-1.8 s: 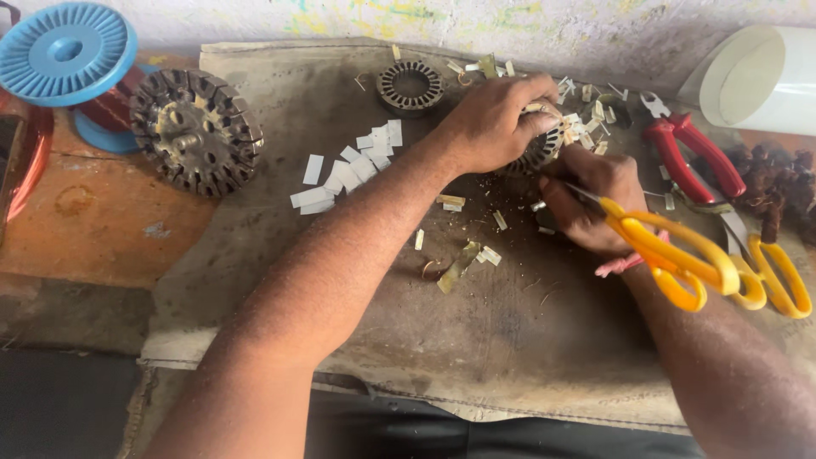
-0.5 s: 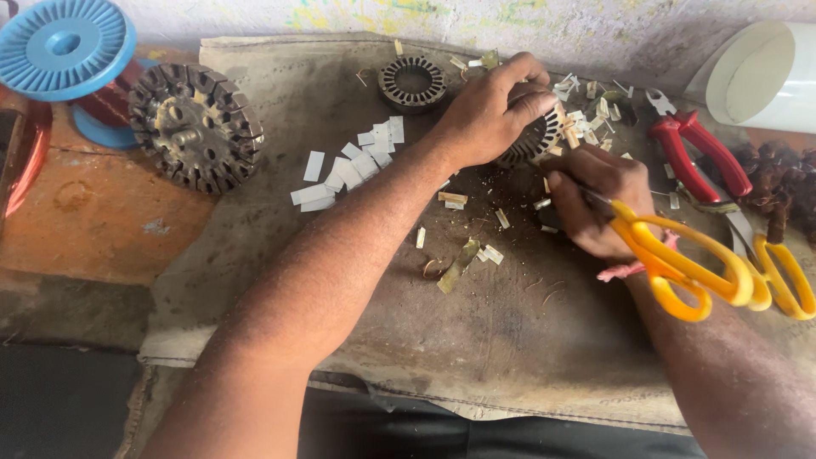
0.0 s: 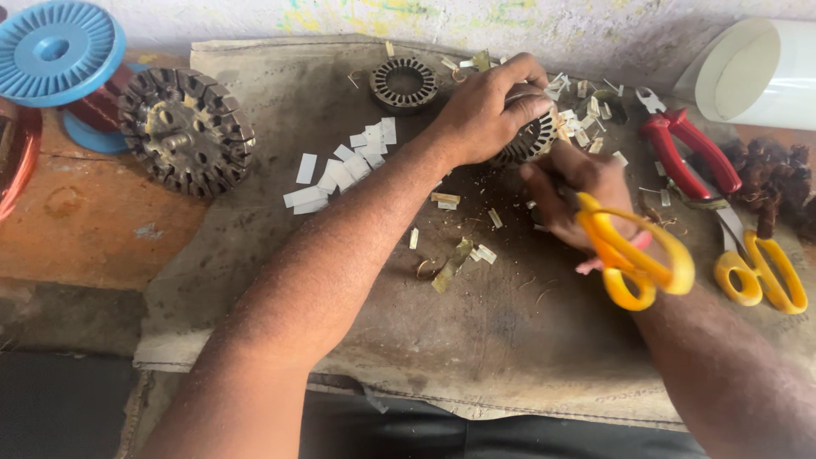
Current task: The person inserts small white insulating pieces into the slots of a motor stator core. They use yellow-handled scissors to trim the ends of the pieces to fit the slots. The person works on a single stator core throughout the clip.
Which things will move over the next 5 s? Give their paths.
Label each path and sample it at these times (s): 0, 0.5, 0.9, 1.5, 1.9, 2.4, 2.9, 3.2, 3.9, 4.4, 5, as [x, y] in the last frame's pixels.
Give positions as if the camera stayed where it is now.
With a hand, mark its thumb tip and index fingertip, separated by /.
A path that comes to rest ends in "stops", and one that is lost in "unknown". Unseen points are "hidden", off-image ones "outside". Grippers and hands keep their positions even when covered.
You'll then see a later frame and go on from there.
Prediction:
yellow-handled scissors: [602, 229] [573, 215] [568, 221] [667, 217] [618, 228] [576, 216] [579, 214] [718, 197] [580, 218] [575, 220] [673, 212]
left hand: [547, 102]/[541, 89] [547, 102]/[542, 94] [548, 105]/[543, 91] [523, 119]/[533, 79] [539, 127]/[550, 89] [544, 109]/[543, 88] [547, 108]/[541, 88] [528, 107]/[527, 84] [537, 108]/[543, 80] [537, 108]/[546, 81] [534, 129]/[528, 88]
right hand: [524, 164]/[538, 171] [513, 163]/[535, 167] [518, 169]/[533, 170] [572, 159]/[582, 171] [534, 170]/[547, 175] [514, 164]/[530, 165] [513, 166]/[528, 160] [614, 141]/[615, 162] [520, 164]/[540, 169] [517, 166]/[532, 165] [573, 150]/[586, 168]

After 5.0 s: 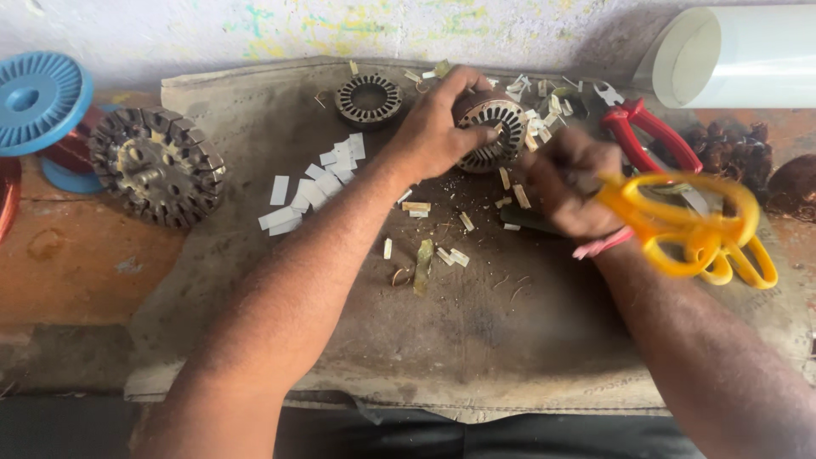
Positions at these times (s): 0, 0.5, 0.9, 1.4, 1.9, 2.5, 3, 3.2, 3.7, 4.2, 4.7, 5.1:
yellow-handled scissors: [630, 207] [620, 204] [603, 217] [536, 223] [567, 225] [557, 213] [642, 200] [601, 217] [618, 202] [605, 210] [553, 223] [626, 222]
left hand: [495, 136]/[486, 98] [479, 133]/[480, 93] [483, 117]/[482, 88] [484, 120]/[492, 86] [483, 122]/[502, 87] [489, 124]/[507, 91] [486, 127]/[508, 89] [486, 128]/[507, 90] [485, 129]/[510, 89] [487, 128]/[514, 90] [482, 124]/[518, 92] [486, 130]/[505, 74]
right hand: [531, 155]/[545, 171] [527, 160]/[539, 170] [512, 165]/[523, 176] [475, 178]/[498, 177] [491, 174]/[503, 176] [480, 176]/[493, 174] [535, 161]/[544, 170] [512, 174]/[525, 177] [522, 165]/[524, 163] [516, 172]/[524, 172] [490, 175]/[505, 175] [515, 163]/[530, 169]

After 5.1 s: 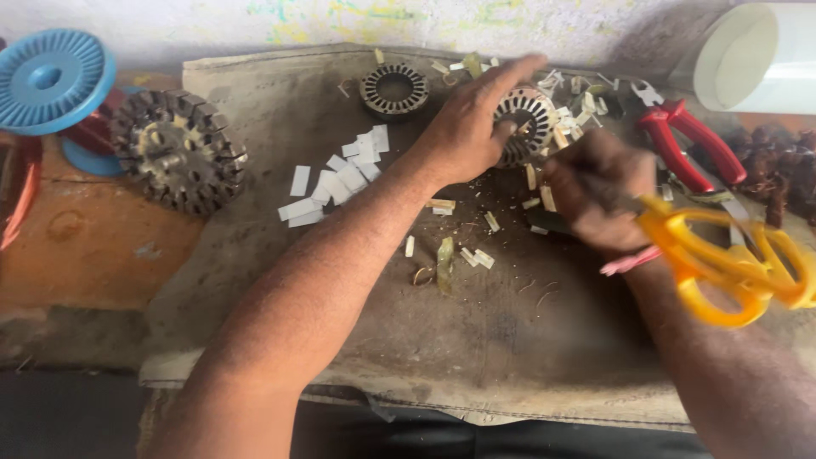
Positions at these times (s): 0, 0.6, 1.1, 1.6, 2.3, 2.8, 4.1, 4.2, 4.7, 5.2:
yellow-handled scissors: [663, 227] [628, 227] [569, 226] [577, 223] [563, 225] [581, 228] [592, 246] [589, 234] [576, 225] [664, 228]
left hand: [514, 124]/[539, 66] [516, 119]/[543, 87] [532, 113]/[546, 89] [535, 115]/[550, 88] [534, 115]/[550, 91] [537, 115]/[549, 87] [524, 126]/[550, 77] [518, 127]/[549, 80] [512, 130]/[551, 84] [518, 127]/[528, 76]
right hand: [545, 160]/[561, 167] [527, 181]/[540, 178] [513, 175]/[517, 172] [516, 179]/[529, 180] [516, 180]/[527, 175] [517, 185]/[519, 176] [527, 187]/[528, 176] [521, 184]/[530, 179] [522, 178]/[529, 174] [563, 159]/[573, 155]

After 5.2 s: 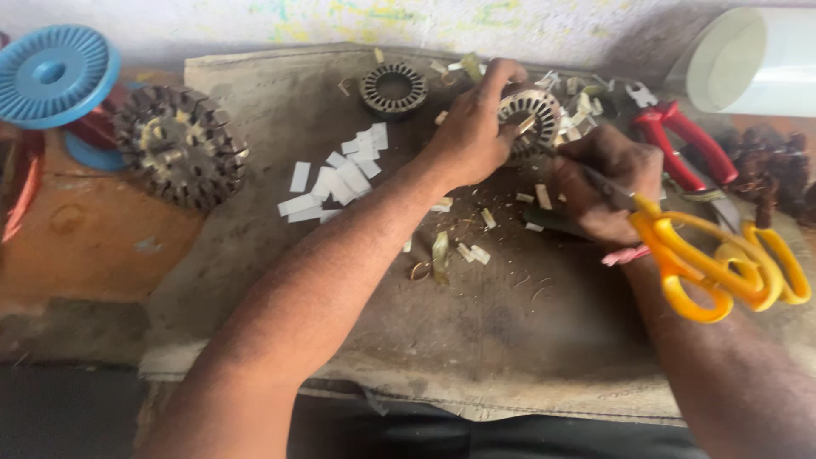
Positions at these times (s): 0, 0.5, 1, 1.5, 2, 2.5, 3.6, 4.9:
small slotted stator core: [528, 122] [503, 127] [509, 124] [512, 128] [507, 127] [508, 128] [516, 125] [516, 131]
yellow-handled scissors: [653, 228] [604, 248] [555, 218] [561, 229] [583, 233] [619, 233] [572, 234] [552, 230]
left hand: [512, 131]/[521, 82] [509, 113]/[513, 80] [514, 118]/[528, 85] [518, 122]/[531, 90] [511, 117]/[523, 87] [513, 119]/[524, 85] [517, 120]/[533, 88] [529, 116]/[547, 83]
right hand: [556, 161]/[566, 158] [521, 188]/[527, 181] [498, 174]/[504, 167] [501, 184]/[513, 182] [507, 182]/[514, 181] [528, 178]/[537, 176] [507, 182]/[517, 177] [503, 180]/[507, 169]

